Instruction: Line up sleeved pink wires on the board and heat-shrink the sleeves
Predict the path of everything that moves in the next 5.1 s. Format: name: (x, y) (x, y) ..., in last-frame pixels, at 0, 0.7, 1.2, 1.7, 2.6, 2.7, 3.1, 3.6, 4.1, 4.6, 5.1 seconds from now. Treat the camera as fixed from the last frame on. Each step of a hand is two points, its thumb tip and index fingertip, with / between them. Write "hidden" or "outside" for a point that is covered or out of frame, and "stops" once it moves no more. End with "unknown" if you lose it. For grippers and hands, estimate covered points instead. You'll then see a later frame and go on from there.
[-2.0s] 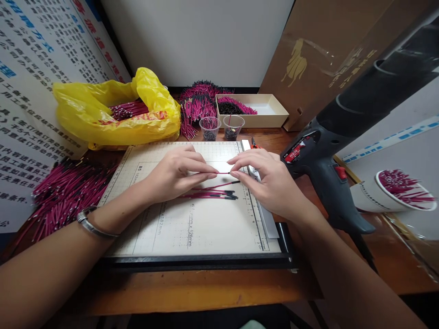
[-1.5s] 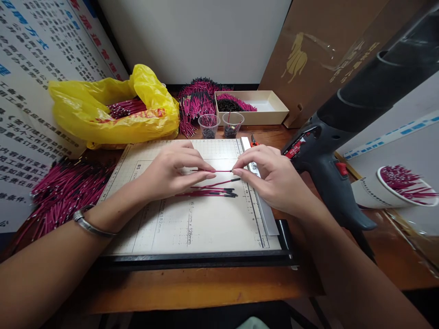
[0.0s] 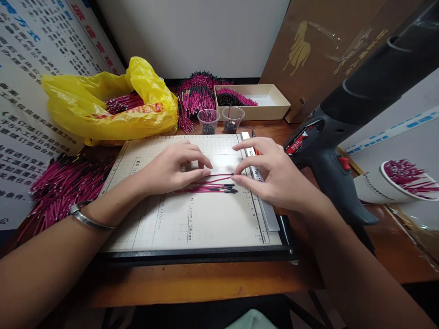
pink wire with black sleeve: (217, 180) (217, 180) (218, 172) (218, 169) (218, 174) (218, 174) (219, 175) (219, 168) (219, 168) (219, 174) (218, 172)
left hand: (211, 172)/(210, 173) (211, 172)/(210, 177) (214, 172)/(216, 177) (216, 171)/(218, 173) (217, 175)/(219, 178) (217, 176)/(219, 179) (217, 178)/(219, 180) (213, 171)/(216, 173) (211, 162)/(208, 169) (207, 169)/(205, 174) (206, 174)/(206, 175)
right hand: (233, 176)/(234, 181) (229, 185)/(233, 193) (227, 171)/(229, 178) (227, 169)/(222, 172) (225, 172)/(221, 177) (225, 173)/(221, 177) (224, 174)/(221, 178) (233, 167)/(228, 171) (233, 166)/(228, 171) (230, 175)/(230, 175) (232, 171)/(233, 174)

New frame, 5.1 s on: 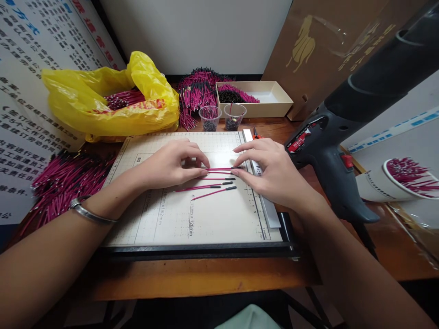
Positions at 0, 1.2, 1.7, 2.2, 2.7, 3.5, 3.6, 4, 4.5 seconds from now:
left hand: (208, 171)/(208, 172) (214, 164)/(217, 168) (215, 165)/(223, 168) (218, 168)/(222, 169) (214, 166)/(212, 172) (208, 158)/(205, 166) (208, 159)/(205, 166) (207, 162)/(203, 168) (208, 163)/(203, 169)
right hand: (233, 168)/(234, 171) (228, 168)/(227, 162) (230, 166)/(228, 170) (229, 168)/(227, 174) (236, 165)/(233, 170) (230, 174)/(229, 176) (232, 172)/(232, 175) (234, 169)/(236, 176) (235, 174)/(235, 181)

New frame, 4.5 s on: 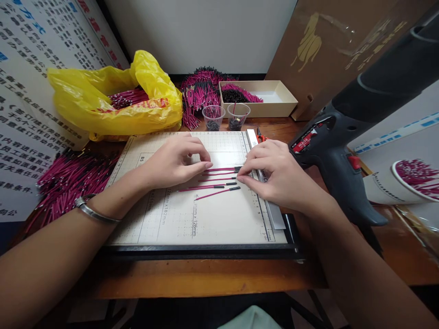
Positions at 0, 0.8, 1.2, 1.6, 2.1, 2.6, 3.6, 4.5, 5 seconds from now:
pink wire with black sleeve: (217, 180) (214, 186) (217, 178) (217, 176) (221, 173) (222, 172) (221, 177) stops
left hand: (212, 163)/(207, 169) (212, 166)/(207, 172) (219, 177)/(214, 178) (219, 173)/(216, 176) (221, 170)/(217, 173) (223, 175)/(221, 175) (214, 182)/(210, 188) (215, 179)/(211, 186) (217, 185)/(211, 189)
right hand: (238, 174)/(239, 182) (230, 180)/(231, 187) (232, 174)/(235, 179) (228, 177)/(232, 176) (228, 171)/(229, 175) (229, 169)/(231, 176) (238, 174)/(240, 181) (226, 181)/(229, 188) (225, 181)/(227, 188)

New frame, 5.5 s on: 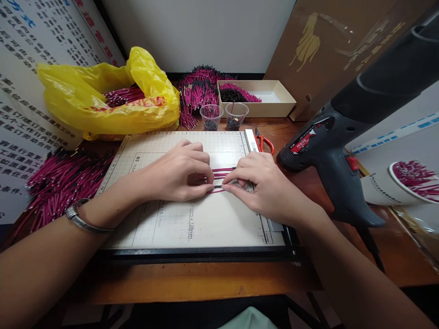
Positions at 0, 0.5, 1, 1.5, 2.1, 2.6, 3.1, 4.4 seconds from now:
pink wire with black sleeve: (208, 187) (212, 177) (216, 174) (218, 174) (218, 173) (219, 172) (220, 174) (218, 183)
left hand: (212, 184)/(209, 189) (216, 178)/(217, 181) (218, 173)/(221, 179) (216, 171)/(219, 178) (218, 172)/(220, 178) (219, 173)/(221, 178) (219, 176)/(223, 180) (210, 163)/(206, 171)
right hand: (222, 184)/(223, 189) (227, 174)/(227, 180) (226, 173)/(225, 177) (227, 172)/(226, 177) (226, 174)/(222, 177) (228, 172)/(225, 179) (228, 174)/(226, 181) (238, 178)/(238, 185)

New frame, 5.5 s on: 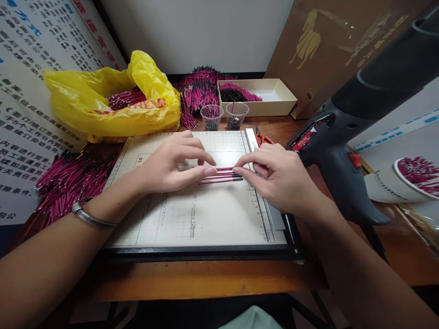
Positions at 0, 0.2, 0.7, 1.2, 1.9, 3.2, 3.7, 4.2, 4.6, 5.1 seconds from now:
pink wire with black sleeve: (221, 169) (221, 169) (221, 169) (221, 169) (221, 169) (221, 171) (223, 177) (222, 181) (235, 181) (236, 182)
pink wire with black sleeve: (221, 173) (221, 173) (221, 173) (221, 173) (221, 173) (221, 174) (223, 178) (222, 182) (234, 183) (236, 184)
pink wire with black sleeve: (220, 177) (220, 177) (220, 177) (220, 177) (220, 177) (221, 177) (223, 181) (222, 185) (234, 185) (236, 186)
pink wire with black sleeve: (220, 181) (220, 181) (220, 181) (220, 181) (220, 181) (221, 182) (223, 184) (222, 187) (235, 189) (236, 189)
pink wire with black sleeve: (221, 167) (221, 165) (221, 167) (221, 167) (222, 168) (222, 169) (223, 174) (222, 179) (235, 179) (236, 180)
left hand: (214, 168)/(214, 171) (215, 167)/(215, 172) (215, 166)/(216, 174) (215, 166)/(216, 172) (215, 166)/(213, 172) (214, 185)/(217, 172) (215, 185)/(216, 179) (222, 190)/(219, 180) (242, 203)/(231, 170) (261, 204)/(248, 172)
right hand: (235, 168)/(235, 173) (236, 166)/(233, 167) (232, 169)/(226, 173) (233, 168)/(226, 174) (240, 170)/(236, 181) (232, 183)/(230, 171) (232, 183)/(231, 178) (238, 174)/(236, 176) (249, 157)/(245, 164) (255, 156)/(251, 159)

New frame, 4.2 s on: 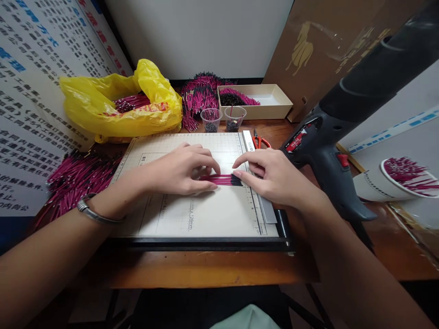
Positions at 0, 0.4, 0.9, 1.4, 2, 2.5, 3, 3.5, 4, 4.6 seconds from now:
pink wire with black sleeve: (219, 177) (231, 178) (233, 179) (233, 179) (233, 178) (234, 178) (235, 177) (216, 176) (211, 171) (218, 162)
pink wire with black sleeve: (219, 179) (231, 181) (233, 181) (233, 182) (233, 180) (234, 180) (235, 179) (216, 178) (211, 174) (218, 166)
pink wire with black sleeve: (219, 182) (232, 183) (233, 183) (233, 184) (233, 182) (234, 182) (235, 181) (216, 181) (211, 177) (217, 170)
pink wire with black sleeve: (219, 184) (231, 185) (233, 186) (233, 187) (232, 185) (234, 184) (234, 183) (215, 183) (211, 179) (216, 174)
pink wire with black sleeve: (219, 175) (232, 176) (234, 177) (233, 177) (233, 176) (235, 176) (235, 175) (216, 173) (212, 168) (218, 158)
left hand: (219, 186)/(217, 178) (238, 199)/(228, 168) (256, 200)/(245, 170) (250, 199)/(240, 170) (254, 201)/(248, 174) (258, 199)/(252, 169) (256, 198)/(248, 170) (234, 194)/(229, 169) (229, 186)/(222, 162) (216, 178)/(214, 149)
right hand: (234, 172)/(233, 174) (244, 156)/(242, 162) (251, 155)/(247, 158) (249, 170)/(236, 154) (252, 171)/(236, 150) (264, 155)/(253, 138) (262, 155)/(251, 140) (258, 155)/(247, 143) (247, 164)/(235, 156) (243, 167)/(236, 167)

